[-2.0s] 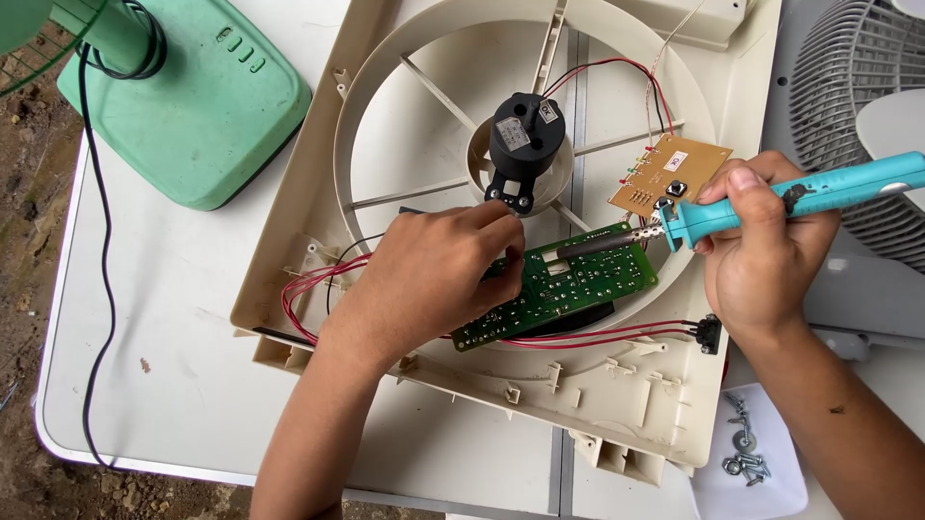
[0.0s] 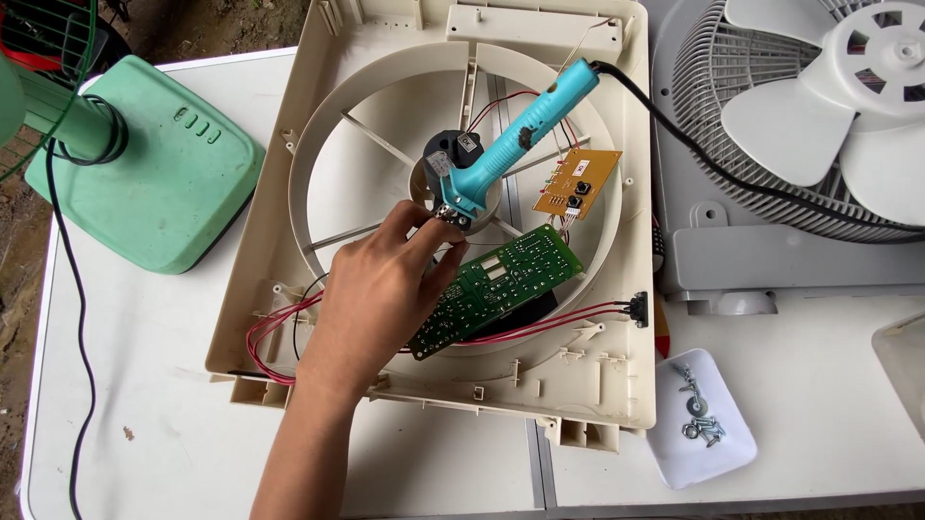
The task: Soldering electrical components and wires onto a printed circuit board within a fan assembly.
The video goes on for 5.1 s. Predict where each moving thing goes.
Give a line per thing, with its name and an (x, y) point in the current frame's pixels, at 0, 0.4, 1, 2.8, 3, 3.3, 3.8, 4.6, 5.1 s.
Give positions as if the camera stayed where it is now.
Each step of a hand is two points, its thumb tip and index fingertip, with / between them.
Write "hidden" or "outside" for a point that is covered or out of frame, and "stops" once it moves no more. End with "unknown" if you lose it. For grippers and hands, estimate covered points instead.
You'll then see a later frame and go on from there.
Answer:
turquoise soldering iron with black cord: (513, 144) (492, 130) (510, 151) (541, 195) (540, 194) (544, 191) (537, 192) (516, 138) (515, 140)
left hand: (456, 245)/(452, 241) (454, 246)/(452, 241) (459, 252)/(455, 246) (469, 262)/(467, 258) (468, 260)/(465, 258) (470, 256)/(466, 254) (467, 260)/(462, 257) (457, 240)/(449, 233) (451, 242)/(448, 234)

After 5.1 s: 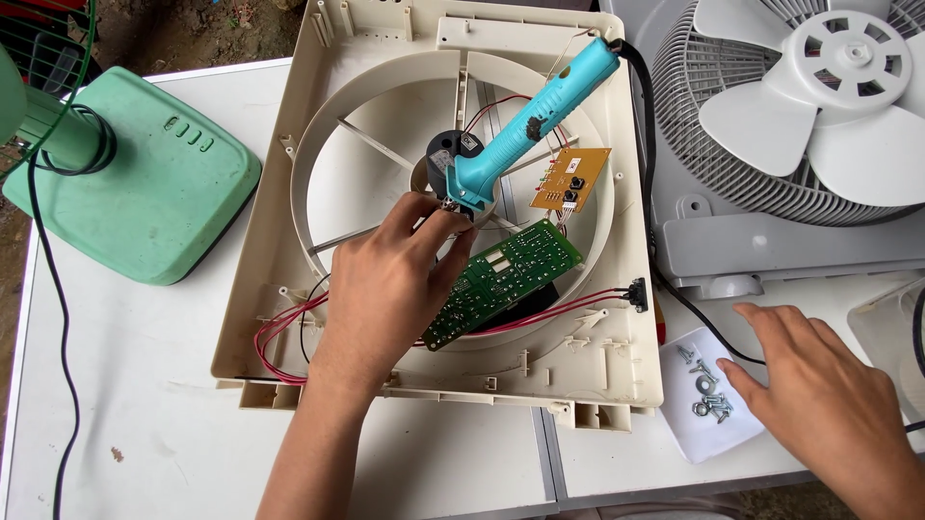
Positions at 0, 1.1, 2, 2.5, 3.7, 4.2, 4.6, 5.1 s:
turquoise soldering iron with black cord: (523, 130) (542, 169) (598, 162) (610, 159) (615, 164) (615, 172) stops
left hand: (463, 232)/(460, 224) (466, 240)/(450, 247) (403, 256)/(398, 263) (418, 251)/(402, 264) stops

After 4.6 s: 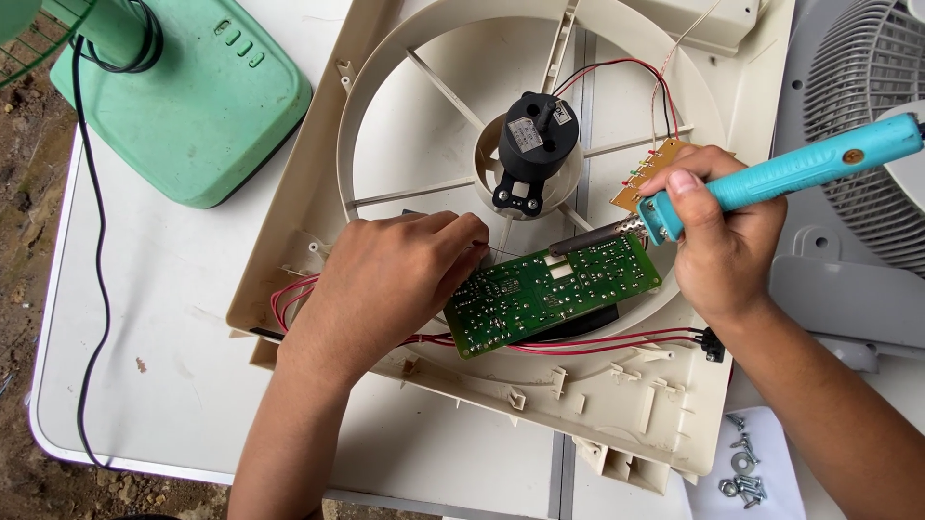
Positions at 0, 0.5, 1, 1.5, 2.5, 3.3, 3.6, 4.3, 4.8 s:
turquoise soldering iron with black cord: (744, 188) (747, 193) (742, 194) (746, 199) (751, 203) (751, 202) (745, 206) stops
thin solder wire: (506, 253) (506, 250) (507, 256) (507, 258) (515, 261) (514, 265) (514, 269) stops
left hand: (476, 245)/(458, 249) (476, 242)/(458, 247) (477, 248)/(462, 249) (479, 247)/(463, 254) (486, 253)/(467, 259) (482, 256)/(469, 265) (480, 263)/(475, 268) stops
right hand: (680, 175)/(655, 195) (691, 180)/(658, 196) (685, 182)/(656, 197) (687, 189)/(656, 201) (695, 194)/(659, 205) (691, 196)/(656, 210) (687, 199)/(652, 213) stops

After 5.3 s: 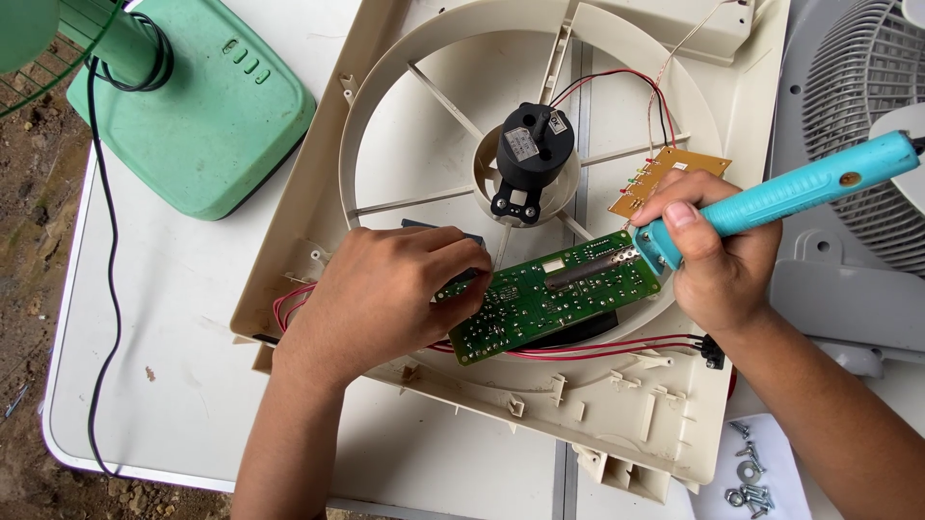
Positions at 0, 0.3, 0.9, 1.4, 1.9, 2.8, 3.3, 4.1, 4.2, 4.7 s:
turquoise soldering iron with black cord: (734, 214) (730, 215) (736, 215) (750, 207) (755, 206) (752, 211) (747, 212) stops
thin solder wire: (507, 277) (508, 276) (513, 289) (528, 281) (530, 279) (544, 291) stops
left hand: (473, 273)/(475, 278) (471, 273)/(475, 279) (482, 284)/(481, 288) (497, 274)/(483, 285) (500, 276)/(496, 280) (516, 293)/(513, 296) (510, 297)/(506, 297) (510, 301)/(506, 297) stops
right hand: (674, 208)/(643, 221) (671, 208)/(639, 221) (676, 214)/(643, 231) (695, 201)/(657, 214) (700, 203)/(663, 212) (695, 208)/(658, 223) (687, 208)/(654, 224) (682, 216)/(647, 233) stops

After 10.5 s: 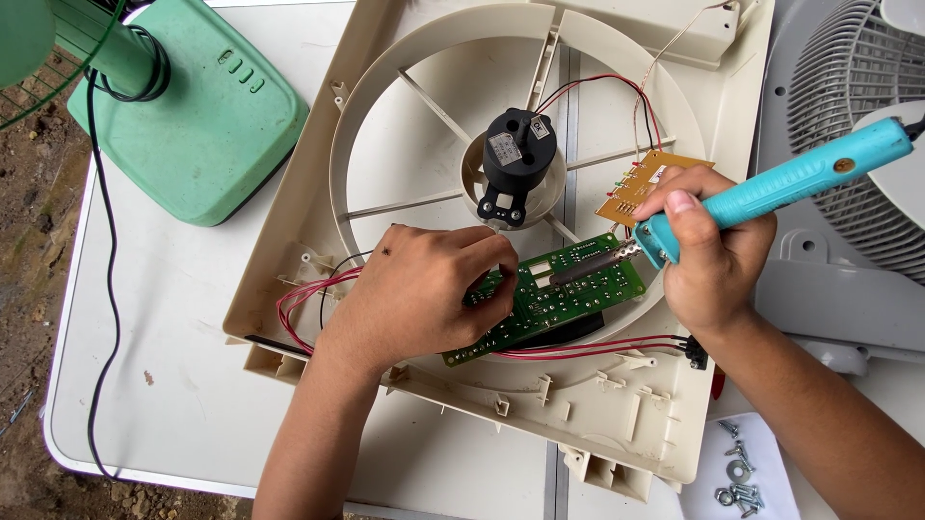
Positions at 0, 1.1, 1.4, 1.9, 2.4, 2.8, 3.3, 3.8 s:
left hand: (495, 276)/(498, 280) (494, 280)/(496, 278) (493, 282)/(495, 280) (490, 288)/(489, 284) (496, 277)/(498, 275) (495, 278)/(497, 277) (489, 286)/(488, 280) (481, 286)/(475, 282)

